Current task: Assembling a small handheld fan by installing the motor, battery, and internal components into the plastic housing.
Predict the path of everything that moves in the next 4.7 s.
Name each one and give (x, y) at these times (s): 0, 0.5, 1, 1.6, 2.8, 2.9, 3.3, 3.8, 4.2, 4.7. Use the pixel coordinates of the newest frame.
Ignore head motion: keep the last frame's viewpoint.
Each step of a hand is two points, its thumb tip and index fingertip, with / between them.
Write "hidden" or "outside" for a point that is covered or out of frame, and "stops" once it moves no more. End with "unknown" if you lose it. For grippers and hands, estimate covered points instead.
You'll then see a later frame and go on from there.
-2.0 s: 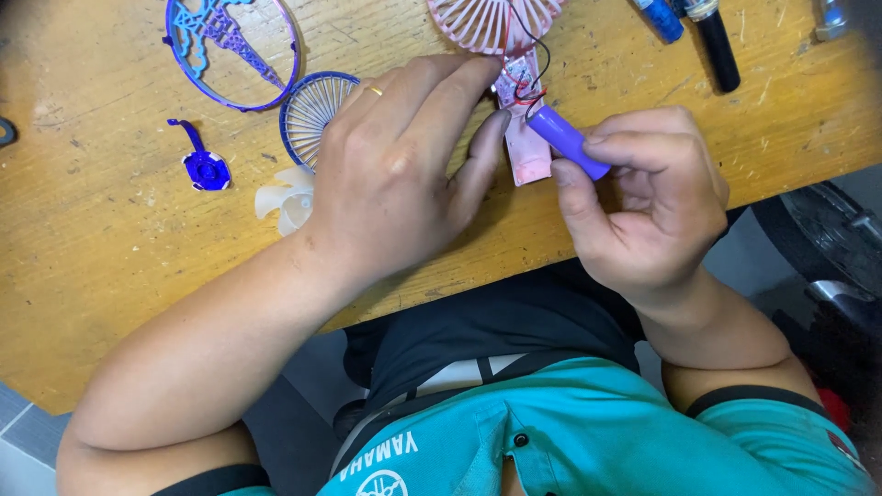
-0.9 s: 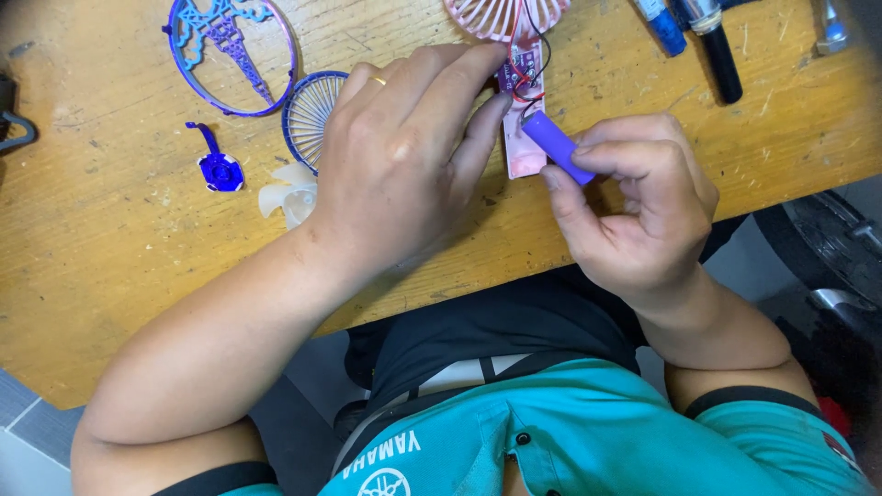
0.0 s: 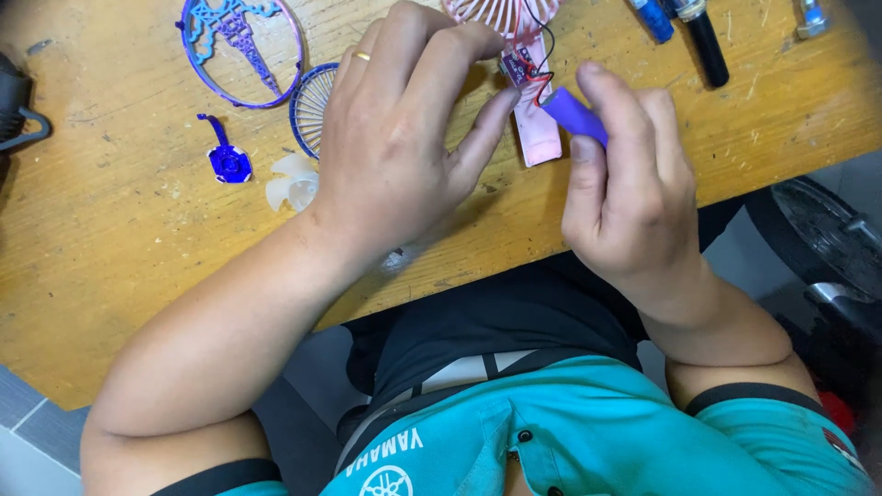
pink fan housing: (515, 33) (522, 57) (521, 86) (523, 85) (524, 85) (524, 85) (522, 89) stops
purple cylindrical battery: (579, 120) (604, 103) (604, 129) (606, 132) (611, 123) (611, 123) (607, 118) (605, 116) (601, 116) (598, 118)
small circuit board with wires: (518, 66) (527, 81) (539, 127) (540, 136) (547, 105) stops
left hand: (515, 89)/(492, 46) (485, 91)/(513, 4) (492, 115)/(502, 50) (498, 125)/(509, 57) (495, 129)/(505, 69) (496, 129)/(504, 70) (497, 129)/(502, 72) (489, 128)/(501, 68) (487, 130)/(500, 71) (484, 135)/(500, 78)
right hand: (585, 136)/(585, 81) (603, 117)/(594, 59) (536, 152)/(565, 75) (530, 157)/(561, 90) (535, 120)/(570, 89) (536, 118)/(570, 88) (533, 120)/(568, 81) (534, 117)/(561, 79) (530, 115)/(557, 80) (526, 114)/(558, 88)

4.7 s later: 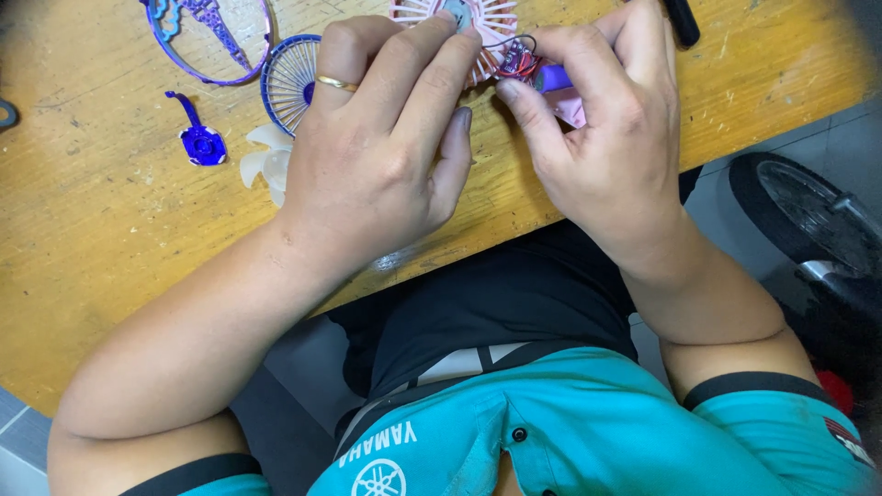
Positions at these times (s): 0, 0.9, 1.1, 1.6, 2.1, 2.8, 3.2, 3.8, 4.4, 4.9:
pink fan housing: (489, 47) (493, 51) (493, 50) (494, 51) (492, 47) (493, 44) (473, 68) (474, 74) stops
purple cylindrical battery: (573, 76) (581, 75) (584, 67) (585, 64) (584, 67) (594, 71) (565, 107) (559, 113) (547, 102) (540, 109)
small circuit board with wires: (515, 61) (522, 68) (522, 68) (523, 67) (525, 67) (522, 63) (522, 63) (509, 94) hidden hidden
left hand: (459, 95)/(470, 32) (444, 91)/(471, 35) (443, 93)/(472, 33) (448, 90)/(472, 33) (446, 89)/(470, 36) (453, 91)/(474, 36) (478, 91)/(483, 45) (484, 97)/(503, 65) (468, 97)/(501, 76) (467, 90)/(513, 60)
right hand: (501, 76)/(532, 49) (531, 101)/(545, 43) (543, 75)/(548, 48) (543, 72)/(549, 48) (542, 74)/(543, 45) (561, 101)/(563, 29) (561, 110)/(551, 81) (541, 114)/(552, 87) (538, 104)/(547, 92) (528, 114)/(532, 98)

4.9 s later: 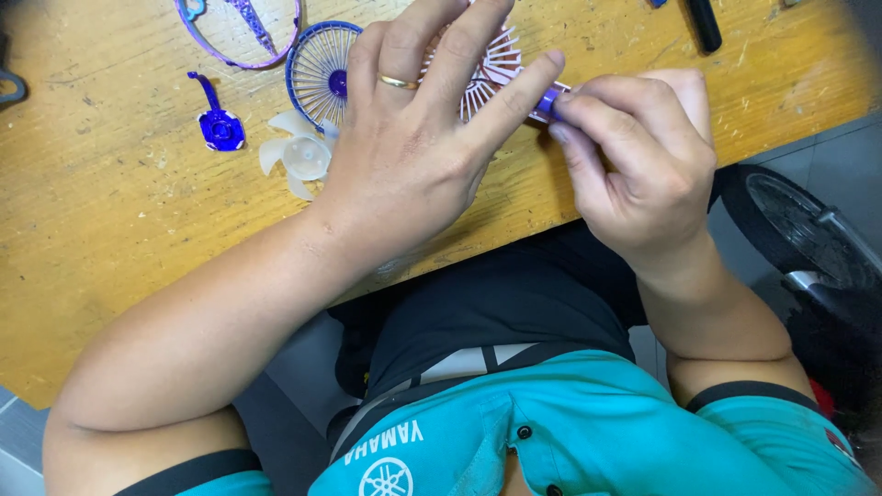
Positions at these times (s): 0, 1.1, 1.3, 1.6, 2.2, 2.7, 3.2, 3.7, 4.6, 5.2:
pink fan housing: (499, 72) (499, 75) (487, 75) (483, 77) (488, 85) (485, 83) (487, 82) (480, 80) (482, 83) (475, 80)
purple cylindrical battery: (568, 109) (574, 115) (562, 123) (554, 124) (564, 118) (562, 113) (556, 110) (544, 121) (547, 114) (553, 102)
left hand: (496, 87)/(546, 59) (510, 93)/(521, 79) (512, 90)/(511, 93) (505, 89)/(507, 89) (495, 98)/(503, 90) (494, 97)/(498, 87) (494, 98)/(496, 95) (492, 91)/(506, 75) (492, 93)/(495, 69) (496, 92)/(488, 63)
right hand: (556, 113)/(560, 97) (548, 111)/(552, 86) (525, 113)/(538, 93) (526, 115)/(536, 91) (570, 122)/(583, 105) (591, 121)/(614, 102) (546, 134)/(560, 103) (528, 113)/(529, 94) (528, 115)/(534, 91) (535, 108)/(555, 67)

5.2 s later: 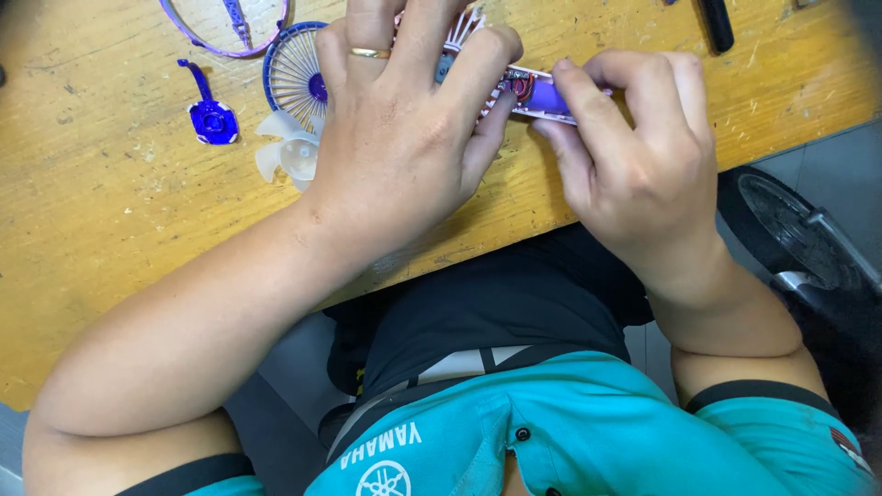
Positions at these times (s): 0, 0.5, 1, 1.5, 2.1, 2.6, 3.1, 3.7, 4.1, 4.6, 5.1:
purple cylindrical battery: (560, 99) (573, 108) (580, 104) (573, 97) (569, 101) (573, 106) (563, 105) (564, 104) (566, 104) (565, 101) (563, 94)
left hand: (501, 87)/(495, 57) (509, 82)/(499, 67) (501, 79)/(530, 71) (498, 80)/(528, 69) (500, 85)/(527, 77) stops
right hand: (541, 105)/(563, 63) (554, 111)/(571, 86) (563, 103)/(582, 73) (563, 97)/(572, 68) (560, 99)/(569, 65) (564, 107)/(581, 67) (557, 101)/(565, 81) (581, 100)/(575, 106) (584, 106)/(590, 118) (581, 99)/(594, 98) (591, 99)/(586, 74)

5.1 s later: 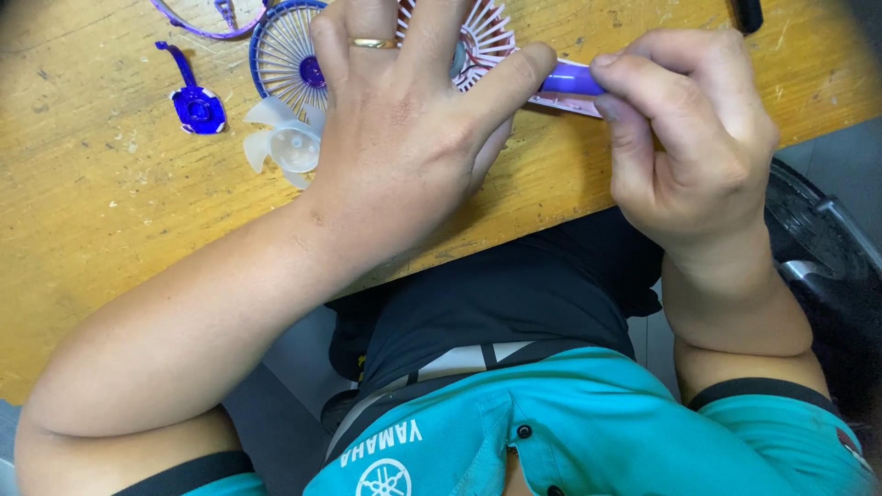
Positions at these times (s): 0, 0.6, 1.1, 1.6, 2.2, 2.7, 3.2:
left hand: (513, 67)/(532, 62) (504, 71)/(526, 66) (513, 54)/(520, 47) (517, 66)/(520, 50) (497, 93)/(524, 50) (474, 128)/(529, 48) (479, 129)/(531, 9)
right hand: (607, 86)/(603, 58) (587, 94)/(587, 74) (660, 72)/(655, 32) (587, 87)/(605, 78) (556, 87)/(552, 78) (555, 80)/(547, 67) (558, 86)/(539, 71)

